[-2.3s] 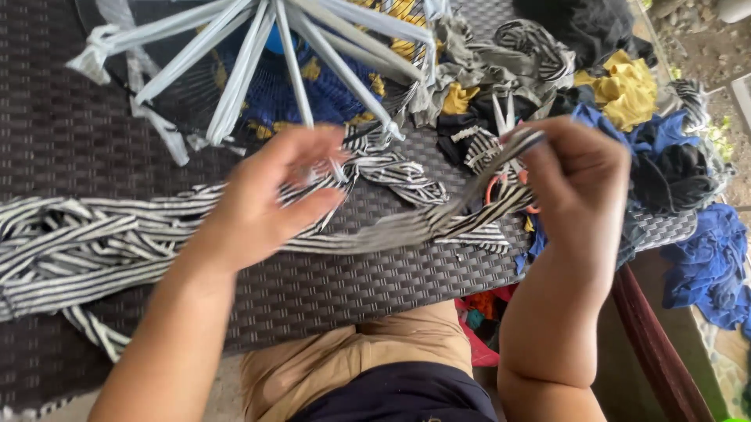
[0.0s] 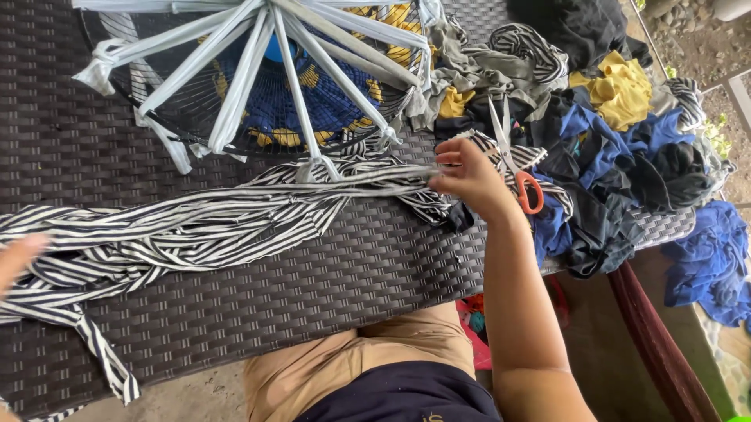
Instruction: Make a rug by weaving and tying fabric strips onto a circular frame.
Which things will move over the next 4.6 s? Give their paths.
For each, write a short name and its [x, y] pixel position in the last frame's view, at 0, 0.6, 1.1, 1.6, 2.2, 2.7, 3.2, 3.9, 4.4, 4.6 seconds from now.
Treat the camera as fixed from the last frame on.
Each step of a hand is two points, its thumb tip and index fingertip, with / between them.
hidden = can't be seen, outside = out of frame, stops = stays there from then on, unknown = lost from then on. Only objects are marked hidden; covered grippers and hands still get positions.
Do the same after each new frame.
orange-handled scissors: [512, 164] [512, 164] [512, 164] [512, 164] [512, 164] [512, 164] [512, 164] [512, 164] [529, 171] [521, 186]
bundle of black-and-white striped strips: [188, 240] [233, 211] [194, 217] stops
narrow black-and-white striped strip: [276, 191] [313, 191] hidden hidden hidden hidden hidden hidden hidden hidden
black-and-white striped strip with seam: [530, 50] [530, 50] [530, 50] [466, 145] [409, 217] [411, 217] [384, 221] [383, 226] [369, 205] [363, 198]
right hand: [440, 179]/[443, 151] [458, 176]/[468, 154] [518, 161]/[545, 146] [429, 228]/[429, 226] [482, 193]/[482, 179] [569, 183]/[560, 167] [440, 209]/[438, 195] [453, 196]/[464, 178] [518, 204]/[539, 201] [502, 228]/[505, 213]

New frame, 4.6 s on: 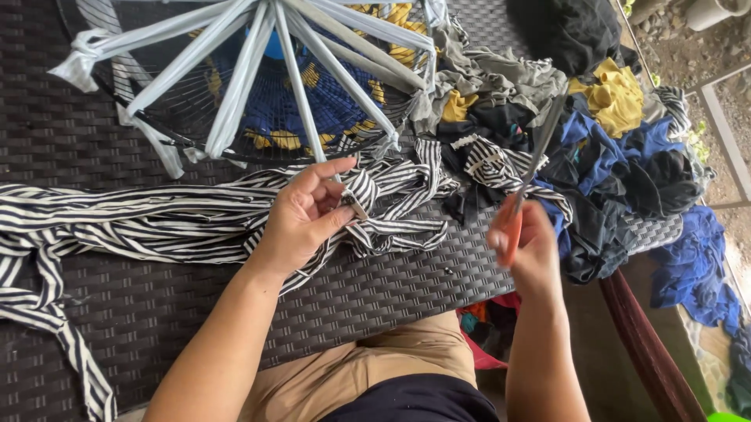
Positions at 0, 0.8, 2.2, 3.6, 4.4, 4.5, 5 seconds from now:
orange-handled scissors: [521, 193] [401, 264] [392, 272] [409, 249] [416, 203] [421, 199] [400, 251]
black-and-white striped strip with seam: [361, 205] [366, 221] [371, 228] [366, 223] [373, 223] [374, 226] [343, 200]
left hand: [354, 213]/[354, 163] [363, 226]/[369, 198] [372, 249]/[368, 233] [366, 219]/[362, 168] [373, 231]/[374, 204] [373, 229]/[372, 220] [334, 189]/[335, 185]
right hand: [498, 234]/[500, 219] [441, 315]/[398, 296] [404, 311]/[376, 292] [418, 283]/[391, 269] [381, 228]/[390, 226] [384, 225]/[394, 225] [402, 278]/[391, 270]

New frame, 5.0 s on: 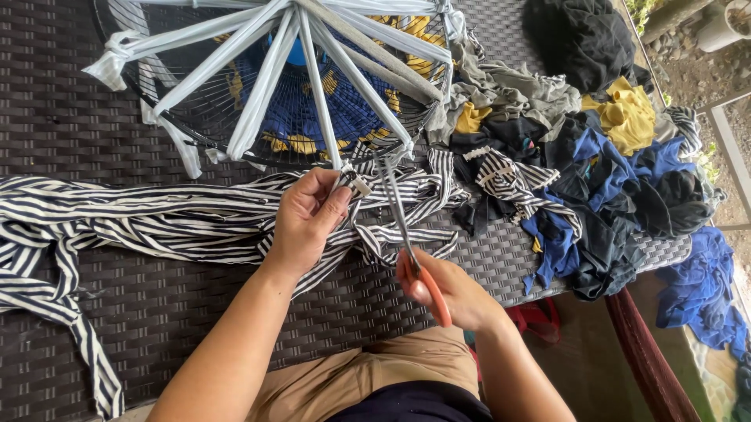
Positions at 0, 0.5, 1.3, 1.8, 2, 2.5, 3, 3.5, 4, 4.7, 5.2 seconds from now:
orange-handled scissors: [413, 258] [403, 270] [388, 256] [396, 247] [391, 246] [390, 252] [394, 258] [426, 241] [514, 174] [498, 164] [498, 164]
black-and-white striped strip with seam: [358, 205] [368, 217] [360, 213] [363, 216] [361, 215] [361, 217] [366, 227] [373, 228] [366, 240] stops
left hand: [348, 194]/[349, 190] [371, 215]/[355, 211] [369, 219]/[359, 190] [367, 218]/[364, 216] [368, 221]/[368, 213] [369, 225]/[372, 217] [376, 233]/[380, 224] [376, 228]/[378, 224] [359, 214]/[367, 228] stops
right hand: [414, 285]/[401, 276] [409, 299]/[407, 302] [424, 287]/[398, 296] [438, 272]/[410, 290] [435, 278]/[401, 289] [419, 293]/[409, 291] [420, 294]/[414, 298] [437, 284]/[424, 279] [509, 200]/[531, 197] [406, 206]/[408, 202] [462, 179]/[467, 178]

